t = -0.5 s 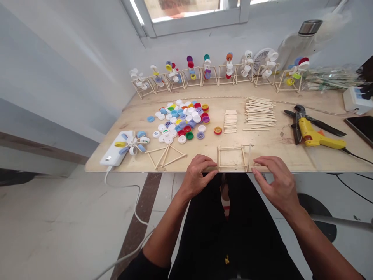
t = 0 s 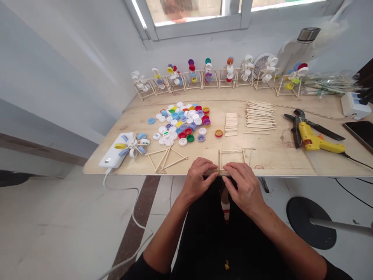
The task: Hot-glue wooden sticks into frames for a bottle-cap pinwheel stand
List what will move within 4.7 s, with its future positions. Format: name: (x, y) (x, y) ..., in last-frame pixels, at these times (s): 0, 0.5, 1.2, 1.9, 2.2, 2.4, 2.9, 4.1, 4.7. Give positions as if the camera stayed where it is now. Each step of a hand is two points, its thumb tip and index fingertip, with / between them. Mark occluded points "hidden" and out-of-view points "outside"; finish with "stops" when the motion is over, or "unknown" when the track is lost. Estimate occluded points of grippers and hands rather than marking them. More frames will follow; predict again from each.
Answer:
left hand: (218, 173)/(218, 170) (217, 172)/(218, 171) (217, 171)/(219, 171) (217, 169)/(219, 171) (216, 169)/(218, 172) (216, 168)/(218, 172) (216, 168)/(218, 172) (217, 166)/(218, 164) (219, 164)/(219, 167)
right hand: (228, 177)/(222, 168) (225, 168)/(219, 157) (226, 162)/(219, 151) (226, 161)/(219, 151) (226, 161)/(220, 151) (226, 161)/(220, 151) (225, 161)/(219, 151) (271, 162)/(264, 155) (270, 162)/(263, 157)

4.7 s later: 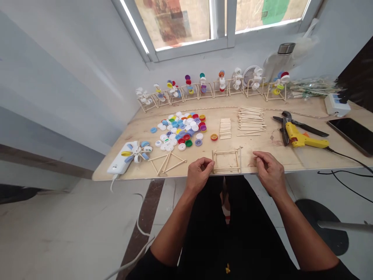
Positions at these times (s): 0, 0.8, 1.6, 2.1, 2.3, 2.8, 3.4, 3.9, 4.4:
left hand: (214, 164)/(214, 167) (208, 163)/(209, 164) (173, 177)/(177, 173) (132, 197)/(134, 188) (174, 187)/(176, 180) (210, 171)/(211, 166) (214, 168)/(213, 165) (213, 166)/(213, 168) (211, 158)/(213, 161)
right hand: (259, 159)/(253, 155) (259, 161)/(254, 156) (259, 161)/(255, 156) (259, 162)/(254, 158) (259, 162)/(254, 158) (259, 164)/(253, 159) (246, 166)/(242, 162) (242, 165)/(239, 163) (252, 161)/(248, 158)

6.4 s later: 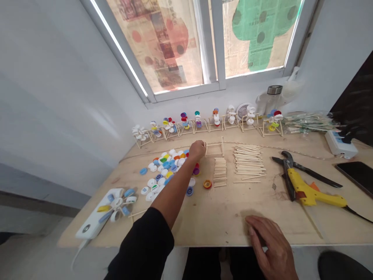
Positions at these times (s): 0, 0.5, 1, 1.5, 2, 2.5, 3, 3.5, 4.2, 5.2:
wooden stick triangle: (138, 219) (138, 219) (138, 219) (141, 220) (137, 226) (187, 220) (201, 219) (202, 219) (205, 219) (202, 216)
wooden stick triangle: (159, 221) (159, 221) (159, 221) (159, 221) (159, 225) (221, 223) (232, 221) (232, 221) (229, 222) (228, 220)
single wooden stick: (247, 182) (247, 182) (247, 182) (247, 182) (247, 182) (247, 182) (247, 182) (247, 182) (221, 218) (213, 216)
left hand: (206, 146)/(204, 146) (204, 159)/(207, 159) (117, 241)/(125, 243) (133, 240)/(136, 240) (129, 247)/(131, 253) (180, 244)/(181, 252) (196, 229)/(197, 233) (191, 222)/(192, 224) (195, 216)/(199, 210) (194, 214)/(197, 211)
right hand: (253, 233)/(247, 222) (253, 233)/(249, 221) (250, 230)/(251, 219) (198, 232)/(196, 223) (164, 230)/(164, 234) (234, 236)/(235, 239) (257, 205)/(253, 200) (252, 184)/(253, 185) (229, 223)/(230, 227) (223, 218)/(224, 224)

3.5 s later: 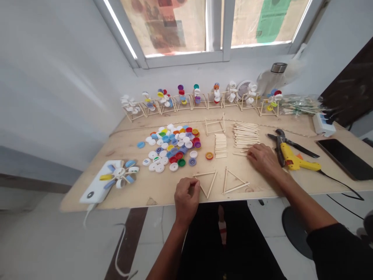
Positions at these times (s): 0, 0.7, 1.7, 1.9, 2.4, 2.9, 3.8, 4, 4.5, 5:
single wooden stick: (244, 155) (223, 181) (216, 180) (216, 182) (218, 184) (219, 183) (219, 185) (221, 184) (224, 181) (223, 181)
left hand: (198, 184)/(198, 185) (201, 180)/(203, 175) (200, 178)/(202, 175) (207, 184)/(210, 182) (208, 186)/(211, 186) (208, 186)/(211, 187) (203, 181)/(207, 179) (212, 184)/(215, 182) (217, 181)/(219, 183) (217, 180)/(219, 183)
right hand: (249, 155)/(250, 157) (231, 183)/(232, 186) (226, 180)/(226, 184) (225, 181)/(226, 186) (231, 187)/(228, 186) (237, 193)/(232, 194) (250, 190)/(248, 185) (249, 190)/(247, 185) (249, 188)/(248, 191) (253, 186)/(250, 187)

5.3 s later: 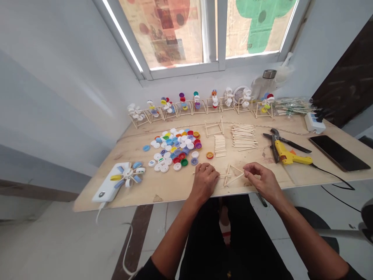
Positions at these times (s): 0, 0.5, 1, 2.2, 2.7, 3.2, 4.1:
single wooden stick: (223, 176) (223, 175) (221, 173) (218, 168) (224, 154) (245, 149) (244, 149)
left hand: (217, 176)/(219, 179) (218, 176)/(219, 179) (216, 175)/(217, 178) (213, 171)/(214, 173) (222, 155)/(222, 158) (243, 143)/(243, 144) (237, 134)/(235, 137)
right hand: (245, 172)/(244, 171) (233, 172)/(235, 161) (231, 171)/(233, 161) (232, 171)/(233, 160) (237, 172)/(235, 162) (237, 174)/(233, 165) (238, 173)/(234, 163)

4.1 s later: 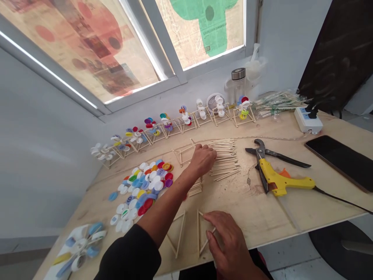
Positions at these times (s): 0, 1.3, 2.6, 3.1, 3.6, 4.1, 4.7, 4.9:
wooden stick triangle: (205, 232) (205, 231) (204, 232) (206, 234) (208, 239) stops
small bunch of wooden sticks: hidden hidden (221, 142) (222, 152) (221, 181) (226, 215) (234, 218) (239, 222)
single wooden stick: hidden hidden hidden hidden hidden hidden (217, 193) (218, 184)
left hand: (214, 158)/(213, 162) (211, 147)/(212, 149) (212, 149)/(213, 148) (218, 166)/(214, 162) (214, 204)/(212, 190) (216, 240)/(214, 222) (210, 208)/(210, 204) (207, 196)/(210, 195)
right hand: (211, 235)/(202, 219) (211, 235)/(204, 219) (211, 234)/(203, 220) (213, 235)/(204, 222) (222, 227)/(218, 209) (233, 212)/(233, 207) (239, 215)/(240, 213) (246, 220)/(247, 217)

